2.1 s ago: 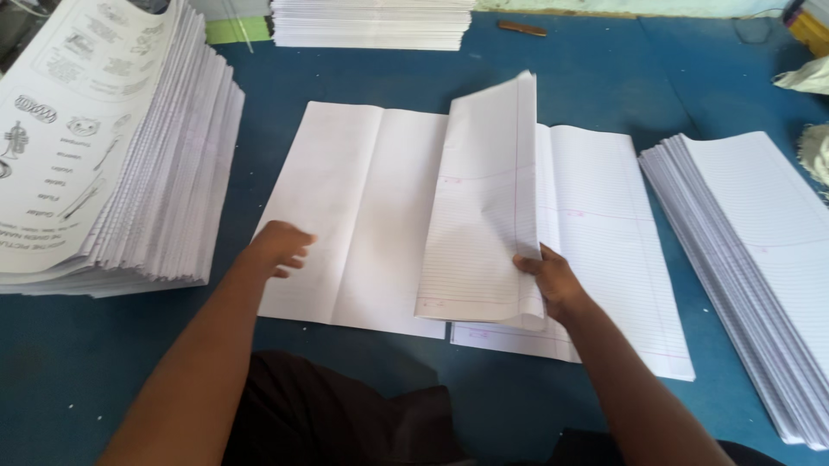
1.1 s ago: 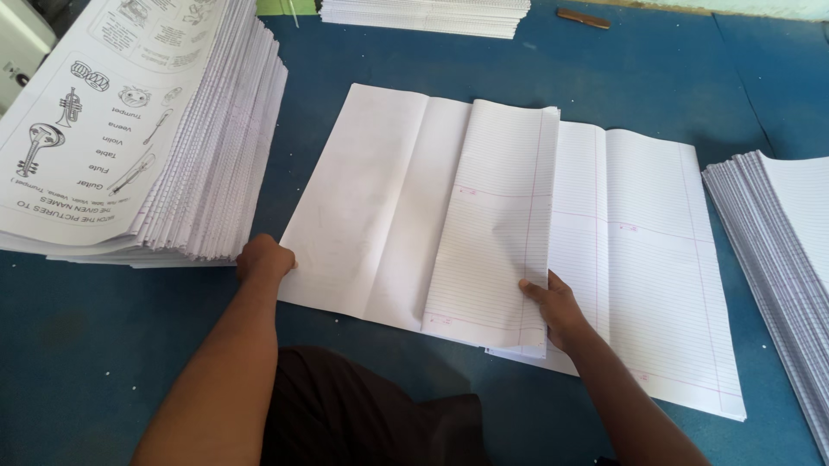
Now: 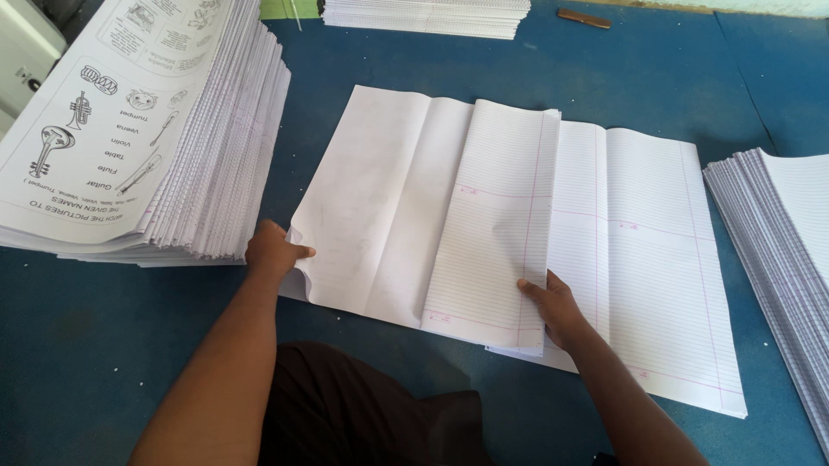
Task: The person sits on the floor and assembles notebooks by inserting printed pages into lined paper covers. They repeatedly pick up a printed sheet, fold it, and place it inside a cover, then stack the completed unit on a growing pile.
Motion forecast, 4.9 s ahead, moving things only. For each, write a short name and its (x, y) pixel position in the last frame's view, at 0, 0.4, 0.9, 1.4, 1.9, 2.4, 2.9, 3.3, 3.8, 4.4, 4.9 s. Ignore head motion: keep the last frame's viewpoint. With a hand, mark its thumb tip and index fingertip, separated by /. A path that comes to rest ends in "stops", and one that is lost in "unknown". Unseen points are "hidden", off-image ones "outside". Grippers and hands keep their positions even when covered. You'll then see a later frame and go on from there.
folded lined paper bundle: (496, 225) (496, 225) (495, 226) (496, 225) (490, 221) (447, 214) (459, 221) (467, 227) (463, 300) hidden hidden
printed cover sheet: (391, 210) (391, 209) (392, 209) (391, 209) (389, 208) (390, 197) (422, 177) (432, 176) (445, 195) (447, 200) (449, 202)
left hand: (313, 254)/(282, 238) (308, 259)/(284, 234) (308, 260)/(292, 242) (303, 256)/(283, 250) (340, 231)/(325, 218) (371, 237)/(375, 227) (397, 253)/(399, 245) (422, 263)/(414, 256) (453, 281)/(448, 272) (456, 298)/(449, 290) (469, 302)/(450, 297)
right hand: (521, 281)/(527, 275) (522, 281)/(525, 275) (522, 282)/(526, 274) (522, 281)/(526, 275) (514, 272)/(520, 263) (473, 262)/(477, 253) (466, 259)/(474, 248) (463, 262)/(471, 255) (467, 265)/(470, 258) (476, 234)/(467, 249) (468, 261)/(465, 266)

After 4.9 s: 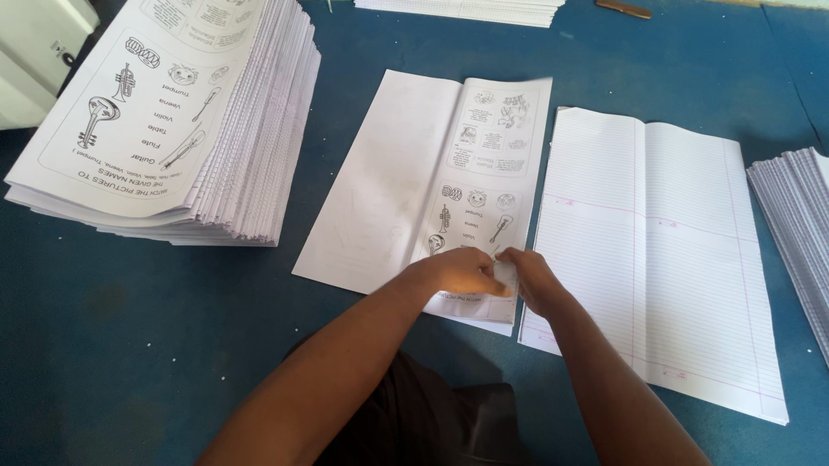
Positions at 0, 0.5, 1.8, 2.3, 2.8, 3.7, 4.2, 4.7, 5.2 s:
printed cover sheet: (482, 192) (481, 199) (483, 194) (483, 201) (492, 176) (491, 97) (506, 97) (513, 91) (513, 93)
left hand: (502, 293)/(481, 288) (400, 228)/(395, 229) (439, 211)/(442, 216) (438, 235)/(431, 237) (436, 204)/(443, 211) (426, 141)/(438, 133) (434, 158)/(445, 143) (436, 172)/(446, 162) (438, 190)/(445, 181)
right hand: (500, 253)/(495, 258) (505, 259)/(502, 257) (520, 230)/(516, 244) (508, 243)/(504, 249) (522, 237)/(514, 221) (534, 141)/(539, 121) (542, 139)/(550, 112) (535, 163)/(536, 141) (523, 190)/(521, 169)

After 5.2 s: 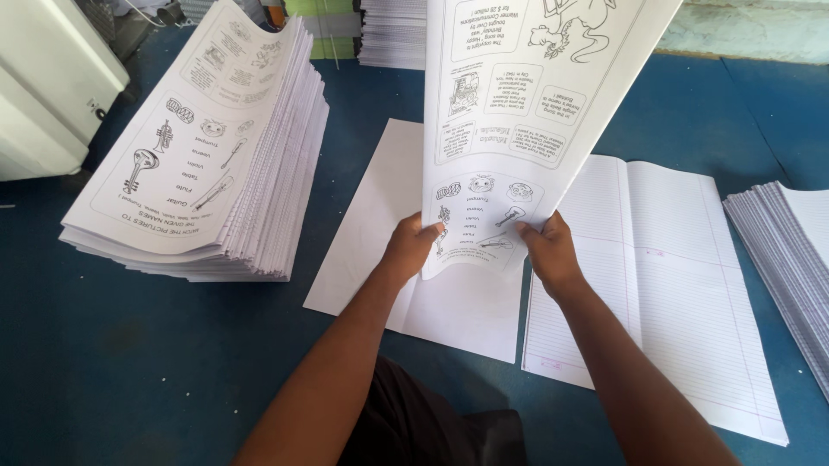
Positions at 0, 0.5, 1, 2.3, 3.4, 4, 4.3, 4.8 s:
printed cover sheet: (505, 140) (503, 144) (491, 208) (476, 238) (336, 115) (241, 139) stops
left hand: (441, 225)/(448, 217) (440, 222)/(448, 213) (449, 246)/(452, 243) (431, 253)/(432, 254) (257, 128)/(264, 124) (152, 151)/(149, 150) (158, 143)/(148, 140) (163, 159)/(145, 150)
right hand: (519, 224)/(516, 205) (525, 223)/(525, 205) (520, 246)/(520, 238) (504, 276)/(503, 260) (346, 182)/(355, 141) (231, 222)/(260, 186) (217, 225)/(254, 190) (225, 214)/(276, 180)

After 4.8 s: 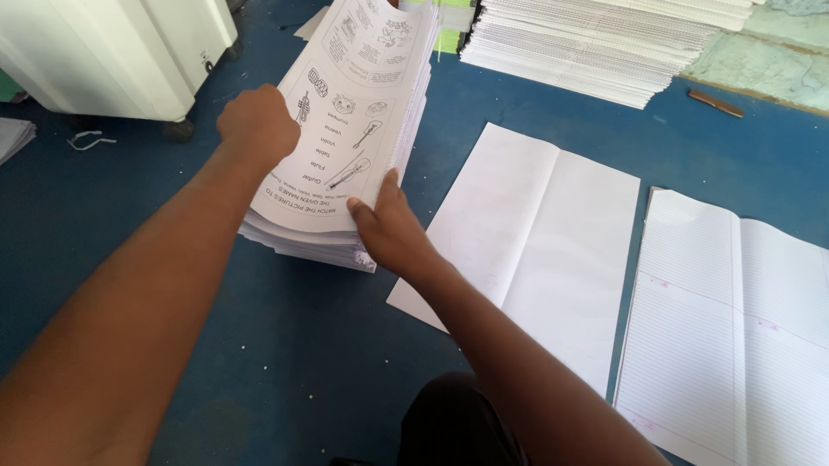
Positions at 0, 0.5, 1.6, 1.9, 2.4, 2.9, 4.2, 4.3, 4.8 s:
printed cover sheet: (342, 116) (338, 117) (334, 102) stops
creased lined paper sheets: (736, 330) (736, 330) (736, 330) (736, 330) (736, 330) (741, 340) (749, 345) stops
left hand: (290, 128)/(273, 116) (279, 130)/(261, 115) (608, 299)/(596, 271) (620, 352)/(603, 339) (611, 375)/(599, 375) (627, 386)/(620, 398) (647, 381)/(639, 385) (646, 381)/(639, 386) (643, 381)/(633, 382)
right hand: (353, 199)/(400, 173) (325, 207)/(385, 175) (651, 327)/(678, 306) (688, 391)/(716, 370) (686, 445)/(705, 414) (681, 442)/(704, 420) (675, 424)/(666, 410) (674, 424)/(667, 410) (677, 418)/(681, 425)

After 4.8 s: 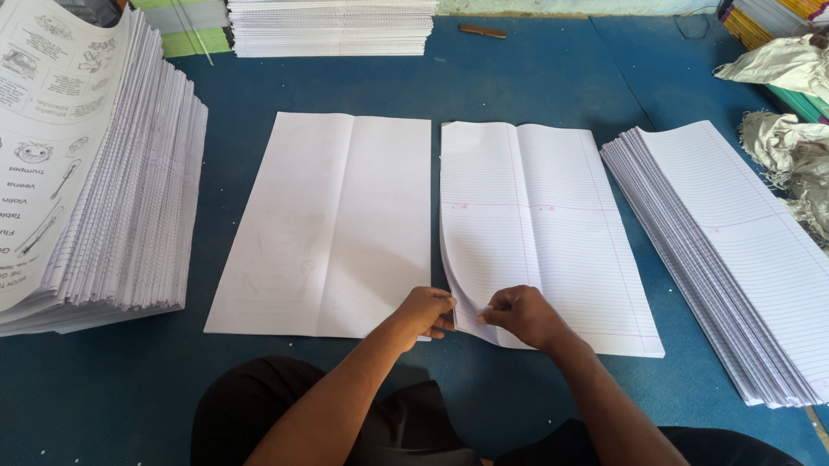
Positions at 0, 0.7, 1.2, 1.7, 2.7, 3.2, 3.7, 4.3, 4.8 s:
folded lined paper bundle: (749, 233) (749, 233) (749, 233) (749, 233) (768, 240) (770, 242) (752, 242) stops
left hand: (454, 299)/(455, 302) (448, 286)/(440, 289) (451, 290)/(455, 311) stops
right hand: (482, 318)/(491, 321) (481, 293)/(491, 305) (533, 278)/(535, 280) (694, 276)/(706, 268) (753, 290)/(754, 288) (727, 287)/(726, 281) (696, 280)/(726, 268) (698, 289)/(719, 277) (739, 271)/(735, 263)

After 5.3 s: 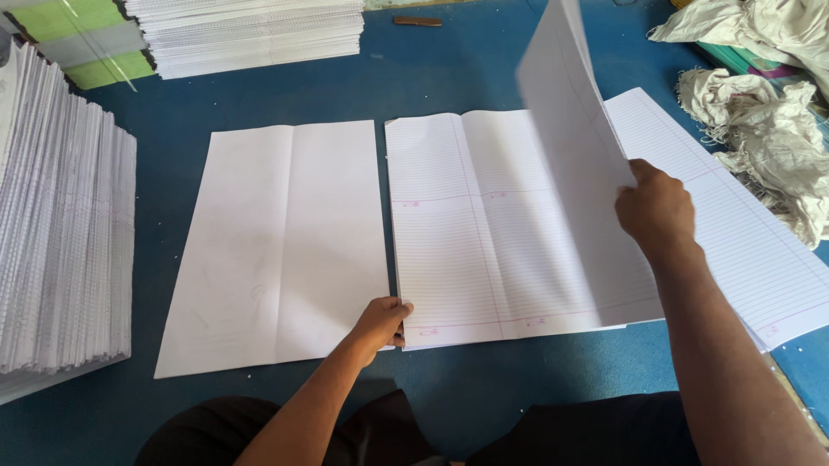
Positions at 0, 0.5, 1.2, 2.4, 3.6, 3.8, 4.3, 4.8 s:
folded lined paper bundle: (589, 175) (540, 197) (538, 201) (542, 204) (595, 269) (564, 215) (552, 219) (545, 220)
creased lined paper sheets: (482, 223) (457, 230) (452, 228) (452, 224) (534, 205) (539, 209) (538, 219) (538, 221)
left hand: (409, 304)/(415, 315) (409, 304)/(414, 317) (410, 305)/(415, 320) (429, 288)/(433, 302) (582, 264)/(581, 280) (576, 272)/(576, 283) (494, 288)/(485, 280) (502, 277)/(505, 280)
right hand: (625, 190)/(634, 163) (564, 203)/(576, 184) (560, 206)/(577, 187) (566, 210)/(585, 190) (559, 200)/(578, 209) (568, 213)/(576, 212) (568, 213)/(577, 213) (565, 220)/(573, 225)

